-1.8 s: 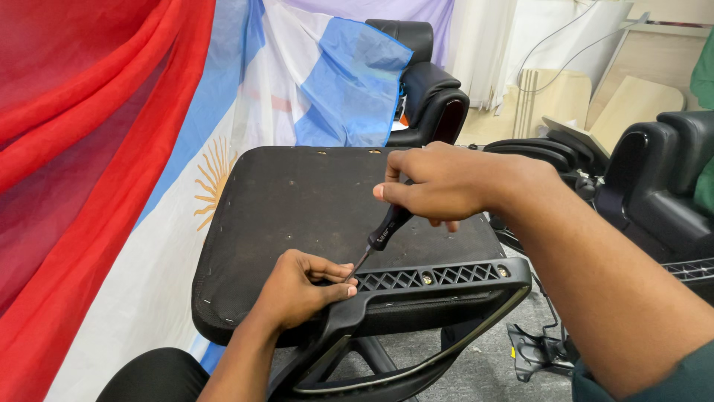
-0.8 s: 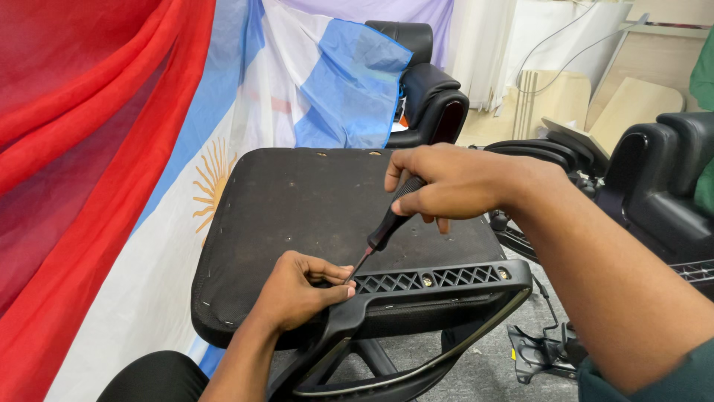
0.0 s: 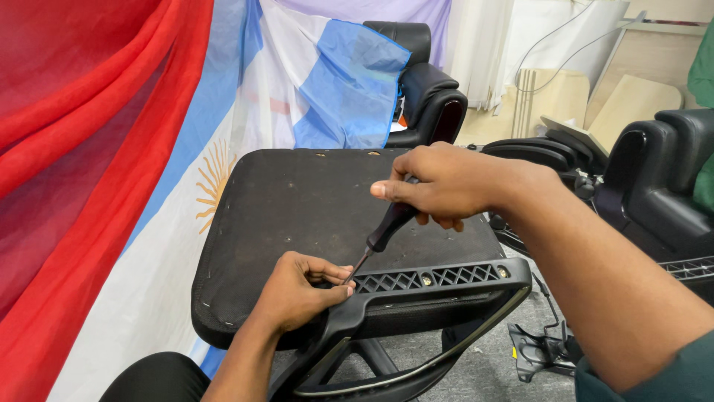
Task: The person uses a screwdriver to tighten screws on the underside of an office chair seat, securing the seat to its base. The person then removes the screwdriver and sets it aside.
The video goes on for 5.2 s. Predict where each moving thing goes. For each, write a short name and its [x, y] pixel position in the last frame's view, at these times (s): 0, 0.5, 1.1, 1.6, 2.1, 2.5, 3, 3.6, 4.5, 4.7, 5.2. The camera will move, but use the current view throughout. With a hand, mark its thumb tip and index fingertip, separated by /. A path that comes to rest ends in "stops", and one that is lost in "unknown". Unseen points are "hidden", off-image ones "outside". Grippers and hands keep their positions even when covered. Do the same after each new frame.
right hand: [377, 191]/[414, 205] [383, 198]/[406, 200] [380, 192]/[411, 201] [379, 200]/[389, 183] [382, 207]/[387, 188] [382, 194]/[411, 201] [384, 201]/[385, 173] [396, 190]/[403, 186] [401, 196]/[432, 212] [393, 203]/[409, 201] [392, 219]/[392, 203]

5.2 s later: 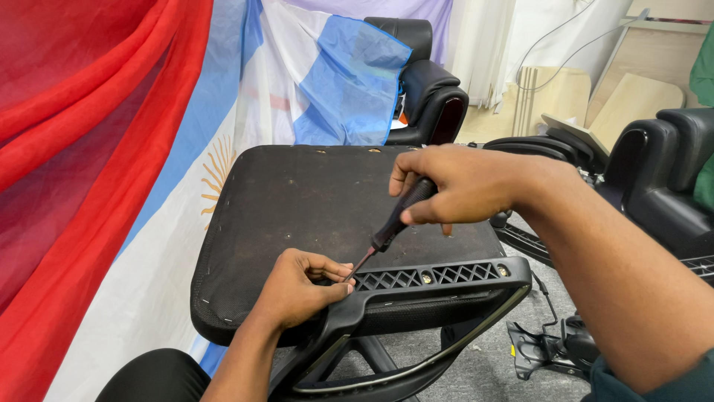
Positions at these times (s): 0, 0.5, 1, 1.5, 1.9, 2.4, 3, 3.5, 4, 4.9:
black-handled screwdriver: [388, 231] [371, 228] [368, 234] [371, 238] [358, 235] [363, 239] [370, 237] [374, 238] [373, 237] [375, 230]
right hand: [393, 217]/[392, 201] [380, 203]/[381, 182] [366, 207]/[385, 197] [375, 201]/[409, 203] [348, 215]/[362, 189] [344, 212]/[362, 206] [353, 227]/[343, 199] [384, 202]/[409, 211] [358, 221]/[353, 187] [366, 202]/[376, 177]

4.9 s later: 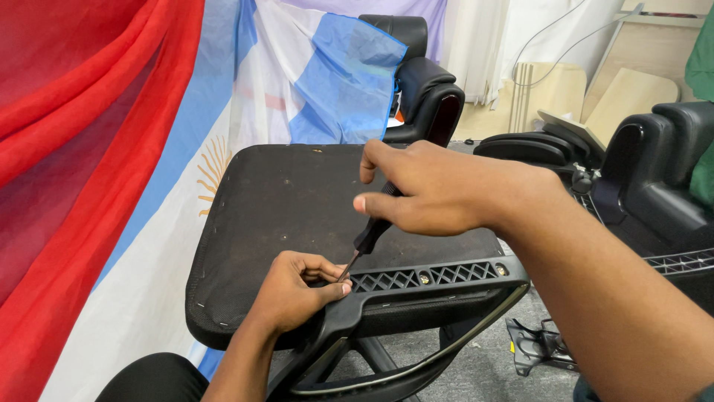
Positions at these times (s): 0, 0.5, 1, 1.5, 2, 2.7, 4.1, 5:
right hand: [360, 204]/[370, 177] [356, 205]/[359, 178] [369, 200]/[384, 185] [351, 212]/[344, 163] [362, 197]/[386, 187] [349, 206]/[363, 191] [337, 210]/[336, 174] [340, 205]/[331, 151]

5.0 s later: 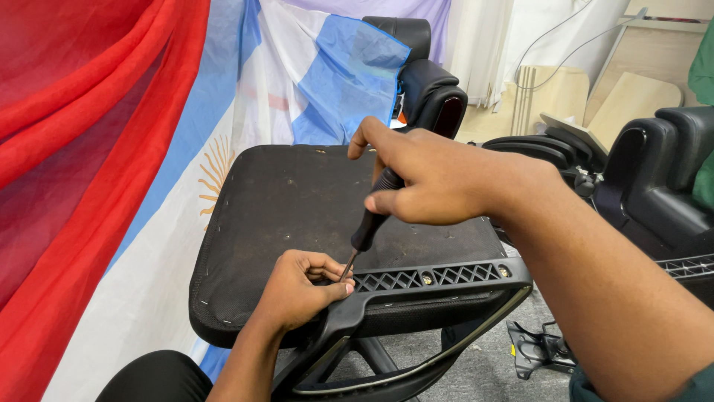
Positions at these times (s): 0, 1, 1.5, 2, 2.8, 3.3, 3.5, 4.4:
right hand: [345, 203]/[336, 149] [364, 192]/[375, 185] [384, 201]/[388, 184] [374, 192]/[401, 193] [371, 207]/[380, 197] [355, 208]/[366, 186] [366, 191]/[402, 198] [371, 196]/[394, 191]

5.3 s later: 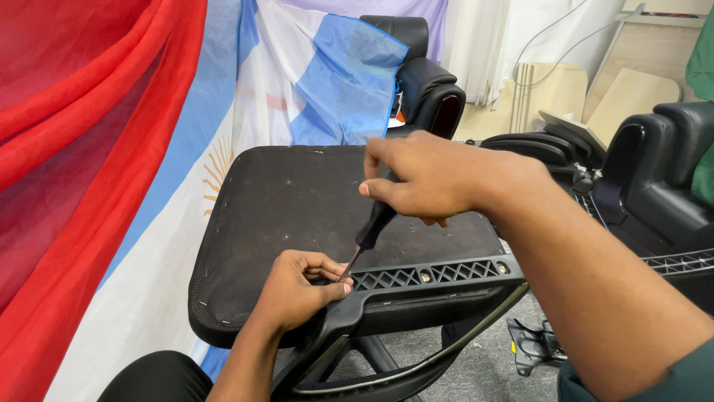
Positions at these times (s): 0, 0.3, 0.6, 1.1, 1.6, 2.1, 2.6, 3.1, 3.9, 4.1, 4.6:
right hand: [368, 192]/[388, 186] [374, 194]/[391, 185] [379, 201]/[377, 164] [352, 204]/[345, 163] [366, 197]/[381, 180] [371, 190]/[397, 194] [360, 210]/[350, 170] [366, 205]/[391, 189] [374, 205]/[374, 191] [382, 208]/[382, 192] [379, 187]/[405, 199]

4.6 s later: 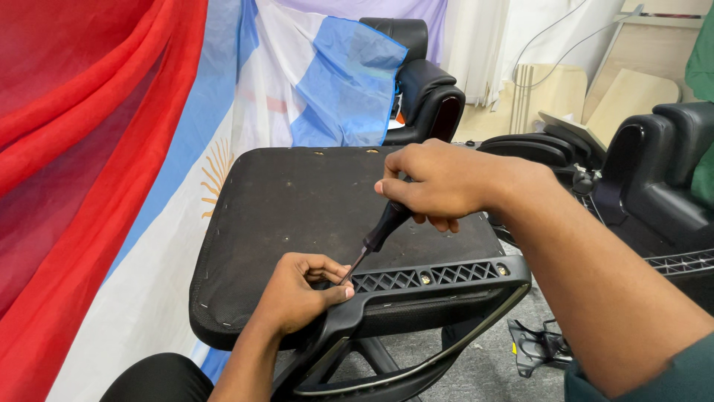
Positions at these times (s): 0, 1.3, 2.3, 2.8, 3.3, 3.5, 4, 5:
right hand: [379, 189]/[405, 201] [394, 192]/[409, 196] [374, 211]/[373, 178] [382, 193]/[404, 190] [374, 194]/[396, 185] [379, 203]/[381, 173] [372, 194]/[390, 184] [364, 197]/[394, 194]

